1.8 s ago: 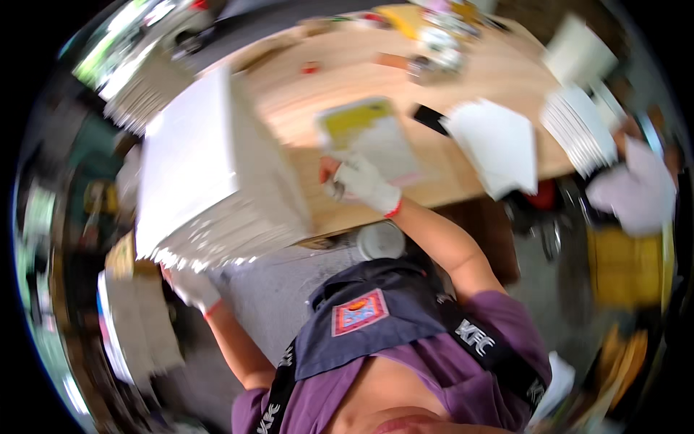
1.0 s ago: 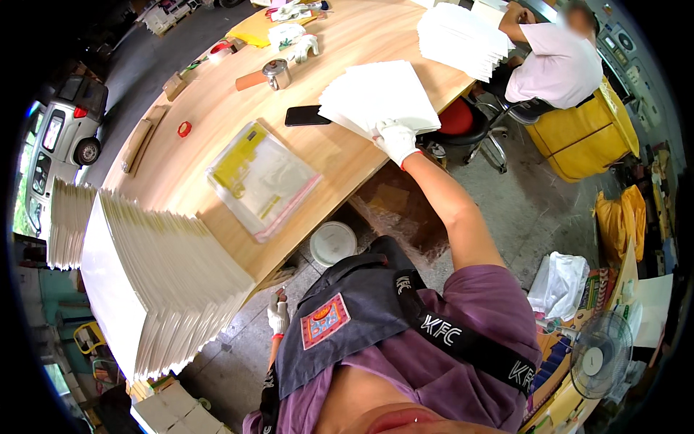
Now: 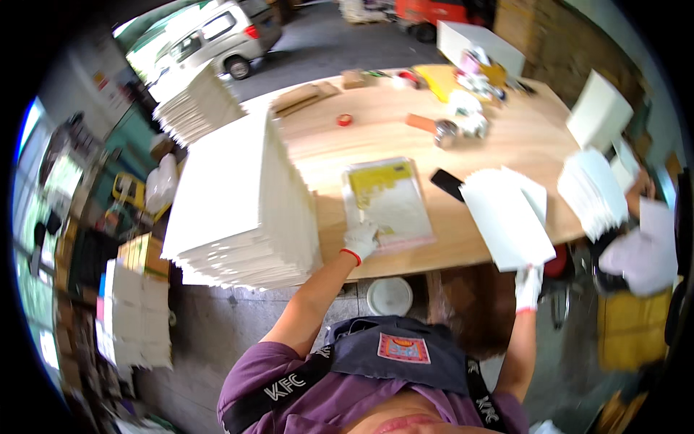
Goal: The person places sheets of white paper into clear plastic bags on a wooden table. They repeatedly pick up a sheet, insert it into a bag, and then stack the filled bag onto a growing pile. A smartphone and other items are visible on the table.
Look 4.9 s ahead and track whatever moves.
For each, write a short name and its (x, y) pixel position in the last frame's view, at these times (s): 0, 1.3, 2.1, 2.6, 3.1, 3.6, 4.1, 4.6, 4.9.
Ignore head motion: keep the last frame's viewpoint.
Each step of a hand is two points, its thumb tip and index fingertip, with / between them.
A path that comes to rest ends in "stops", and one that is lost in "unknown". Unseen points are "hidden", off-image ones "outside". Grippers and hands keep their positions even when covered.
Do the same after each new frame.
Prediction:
white paper sheet: (507, 220) (426, 269) (393, 227) (395, 228) (397, 231) (392, 236) (387, 244) (388, 235) (271, 185)
clear plastic bag with yellow header: (387, 204) (384, 209) (391, 221) (393, 222) (394, 225) (390, 230) (386, 237) (385, 230) (272, 178)
left hand: (373, 239)/(375, 231) (377, 247)/(369, 235) (391, 290)/(397, 286) (367, 285)/(373, 284) (361, 290)/(361, 285) (370, 290)/(368, 286) (352, 286)/(350, 284) (362, 256)/(360, 258) (199, 271)/(206, 273)
right hand: (529, 261)/(530, 250) (460, 307)/(458, 302) (414, 282)/(404, 279) (380, 285)/(382, 282) (497, 346)/(500, 339) (426, 284)/(429, 275) (426, 275)/(430, 273) (424, 271)/(417, 276) (352, 223)/(349, 230)

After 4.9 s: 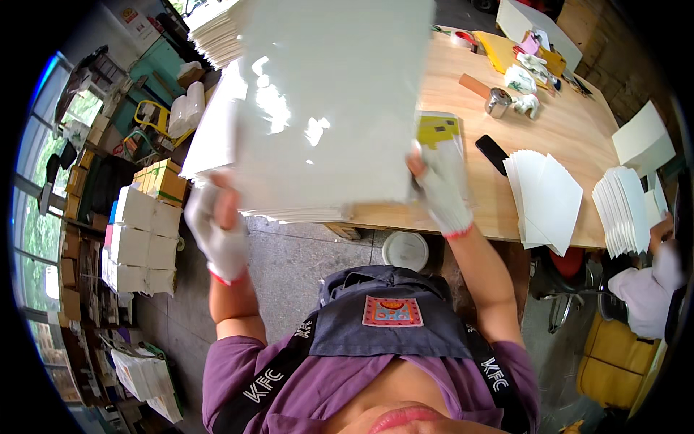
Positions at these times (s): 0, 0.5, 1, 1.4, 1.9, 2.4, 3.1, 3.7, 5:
white paper sheet: (331, 103) (265, 99) stops
clear plastic bag with yellow header: (331, 98) (264, 97) stops
white paper sheet: hidden (548, 195) (556, 203) (558, 204) (558, 205) (558, 206) (546, 224) (497, 231) (455, 227)
clear plastic bag with yellow header: (436, 152) (436, 152) (436, 152) (436, 152) (436, 152) (429, 159) (429, 160) (425, 156) (420, 158)
left hand: (228, 189)/(235, 193) (193, 182)/(194, 166) (342, 238)/(346, 231) (361, 244)/(365, 240) (424, 227)/(431, 218) (410, 209)/(417, 190) (401, 200)/(409, 192) (398, 198)/(408, 187) (405, 202)/(408, 183)
right hand: (407, 164)/(401, 171) (365, 125)/(358, 148) (525, 219)/(535, 214) (522, 215)/(534, 213) (526, 214)/(529, 214) (527, 214)/(530, 214) (541, 258)/(544, 266) (531, 267)/(526, 254) (473, 270)/(470, 266)

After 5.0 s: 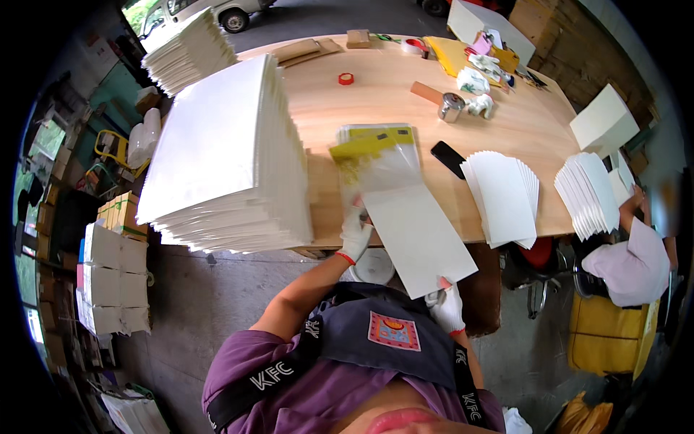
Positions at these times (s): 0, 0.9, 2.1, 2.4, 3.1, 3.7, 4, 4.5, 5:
white paper sheet: (419, 239) (387, 196) (386, 195) (379, 204) (380, 203) (193, 114) (210, 119) stops
clear plastic bag with yellow header: (377, 174) (385, 189) (386, 188) (379, 200) (380, 197) (193, 109) (211, 116) stops
left hand: (366, 218)/(367, 199) (368, 255)/(376, 253) (351, 247)/(353, 243) (344, 253)/(343, 249) (344, 230)/(346, 222) (125, 197)/(126, 180) (165, 225)/(147, 208) (369, 256)/(373, 233) (369, 227)/(374, 204)
right hand: (441, 278)/(438, 274) (395, 257)/(386, 250) (415, 266)/(420, 257) (405, 252)/(410, 248) (429, 241)/(428, 238) (276, 137)/(282, 158) (301, 150)/(305, 175) (501, 248)/(495, 248) (486, 252)/(482, 256)

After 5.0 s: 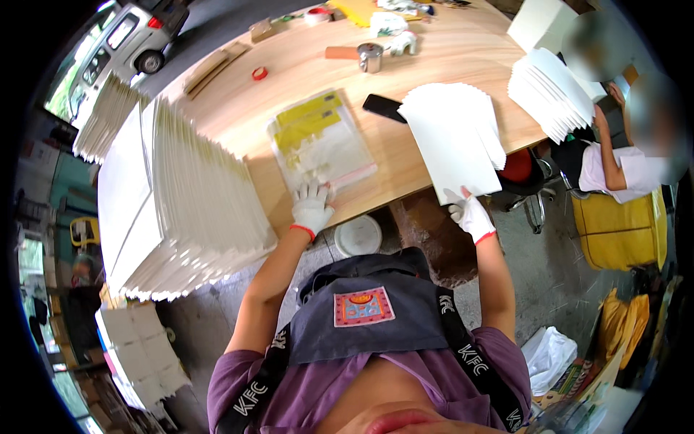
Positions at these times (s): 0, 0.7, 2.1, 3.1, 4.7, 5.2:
white paper sheet: (123, 190) (123, 190) (123, 190) (123, 190) (153, 196) (156, 190)
clear plastic bag with yellow header: (123, 187) (123, 187) (123, 187) (123, 187) (148, 197) (151, 191)
white paper sheet: (453, 146) (382, 221) (374, 201) (327, 169) stops
clear plastic bag with yellow header: (321, 150) (316, 151) (311, 159) (325, 164) stops
left hand: (328, 206)/(324, 182) (316, 190)/(317, 185) (314, 204)/(313, 186) (351, 234)/(356, 226) (125, 293)/(109, 256) (128, 300)/(122, 256)
right hand: (458, 187)/(455, 192) (438, 220)/(427, 213) (417, 223)/(414, 220) (372, 219)/(360, 217) (162, 79)/(163, 90) (172, 87)/(172, 92)

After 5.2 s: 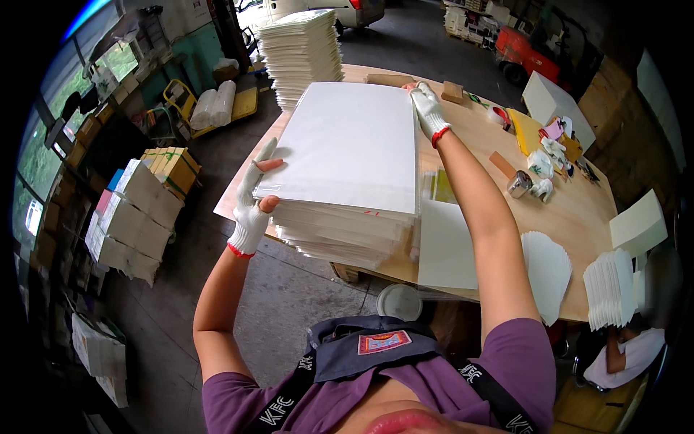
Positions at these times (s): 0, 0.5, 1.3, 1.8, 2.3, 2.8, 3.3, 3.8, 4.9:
white paper sheet: (445, 245) (445, 245) (445, 245) (448, 247) (448, 250) (441, 253) (433, 259) (465, 233) (356, 160)
clear plastic bag with yellow header: (445, 239) (445, 239) (445, 239) (448, 242) (449, 244) (442, 248) (434, 253) (466, 228) (357, 157)
left hand: (278, 204)/(280, 160) (303, 182)/(296, 144) (392, 322)/(405, 292) (406, 284)/(408, 286) (400, 284)/(405, 287) (387, 292)/(401, 287) (390, 284)/(387, 282) (429, 287)/(432, 265) (270, 206)/(269, 177)
right hand: (409, 88)/(404, 91) (310, 411)/(265, 379) (403, 318)/(393, 311) (427, 294)/(424, 291) (422, 293)/(424, 291) (463, 345)/(469, 347) (454, 302)/(457, 306) (470, 289)/(464, 297) (396, 224)/(387, 199)

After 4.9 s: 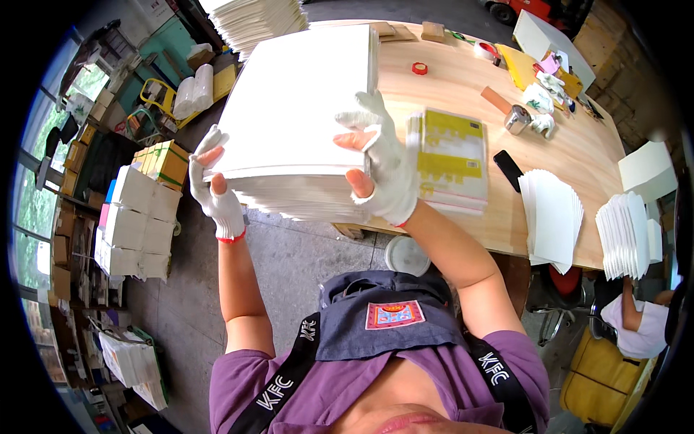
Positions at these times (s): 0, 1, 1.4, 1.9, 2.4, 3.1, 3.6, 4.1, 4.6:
white paper sheet: (301, 109) (313, 78) stops
clear plastic bag with yellow header: (301, 105) (319, 76) stops
white paper sheet: (548, 217) (556, 224) (557, 223) (543, 243) (477, 269) (481, 247) (481, 242) (463, 233) (461, 199)
clear plastic bag with yellow header: (452, 165) (452, 165) (456, 168) (452, 164) (455, 161) (453, 160) (450, 168) (454, 200) (457, 186)
left hand: (219, 178)/(223, 148) (401, 262)/(409, 246) (436, 220)/(443, 201) (431, 212)/(438, 196) (427, 202)/(438, 196) (422, 191)/(430, 185) (428, 199)/(435, 189) (444, 249)/(448, 248) (407, 241)/(411, 241)
right hand: (348, 169)/(340, 143) (536, 258)/(531, 258) (536, 253)/(536, 256) (545, 283)/(549, 276) (509, 293)/(498, 277) (496, 289)/(496, 278) (488, 283)/(487, 274) (463, 277)/(459, 271) (438, 254)/(432, 247)

